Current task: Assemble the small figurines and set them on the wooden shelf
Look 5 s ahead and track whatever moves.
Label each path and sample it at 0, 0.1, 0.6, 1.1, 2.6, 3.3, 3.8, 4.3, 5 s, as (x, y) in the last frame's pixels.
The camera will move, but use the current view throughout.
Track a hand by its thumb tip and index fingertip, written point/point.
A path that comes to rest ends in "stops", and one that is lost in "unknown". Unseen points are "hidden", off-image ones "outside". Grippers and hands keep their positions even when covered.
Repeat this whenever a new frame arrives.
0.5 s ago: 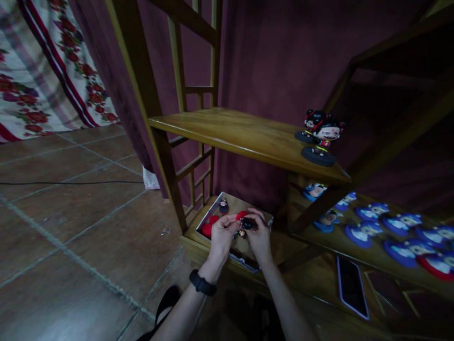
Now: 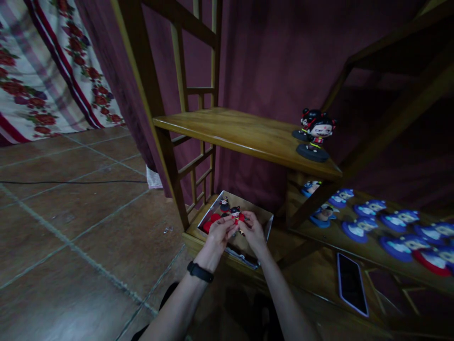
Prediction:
figurine with red base: (237, 216) (236, 215) (237, 218) (238, 220) (237, 221) (225, 234) (204, 266) (216, 329) (242, 236)
black-haired figurine with dark base: hidden hidden hidden hidden hidden hidden hidden (225, 251) (208, 221)
left hand: (236, 220)/(234, 218) (234, 221)/(233, 218) (235, 222)/(234, 218) (237, 223)/(235, 218) (243, 232)/(241, 222) (237, 260)/(236, 234) (219, 320)/(218, 251) (220, 336)/(217, 321) (209, 226)/(208, 221)
right hand: (240, 223)/(241, 215) (241, 222)/(241, 214) (242, 221)/(239, 218) (242, 221)/(241, 221) (245, 224)/(242, 218) (242, 252)/(238, 231) (229, 294)/(223, 245) (217, 340)/(215, 321) (248, 236)/(243, 228)

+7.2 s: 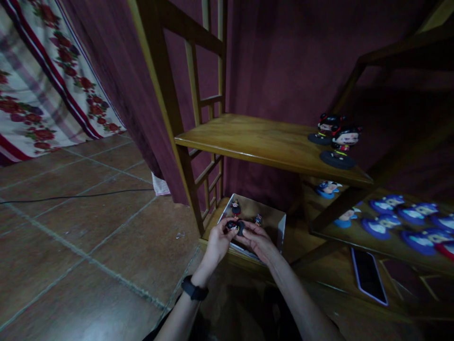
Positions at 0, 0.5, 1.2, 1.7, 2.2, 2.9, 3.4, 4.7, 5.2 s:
black-haired figurine with dark base: (235, 226) (236, 229) (235, 223) (239, 221) (243, 224) (245, 224) (244, 225) (239, 225) (238, 223)

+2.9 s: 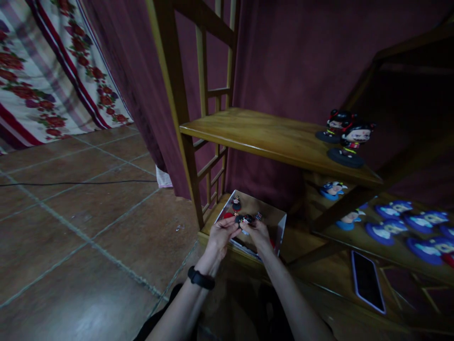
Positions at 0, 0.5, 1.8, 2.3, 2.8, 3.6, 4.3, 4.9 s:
black-haired figurine with dark base: (245, 220) (243, 221) (239, 221) (237, 218) (237, 218) (241, 219) (248, 257) outside
left hand: (240, 224)/(237, 219) (238, 224)/(235, 219) (235, 225)/(235, 220) (238, 225)/(235, 217) (238, 224)/(234, 218) (242, 228)/(236, 219) (252, 285)/(240, 257) outside
right hand: (241, 223)/(241, 220) (239, 224)/(240, 220) (242, 223)/(241, 220) (243, 223)/(241, 216) (242, 224)/(240, 213) (245, 226)/(241, 218) (250, 276)/(247, 256) outside

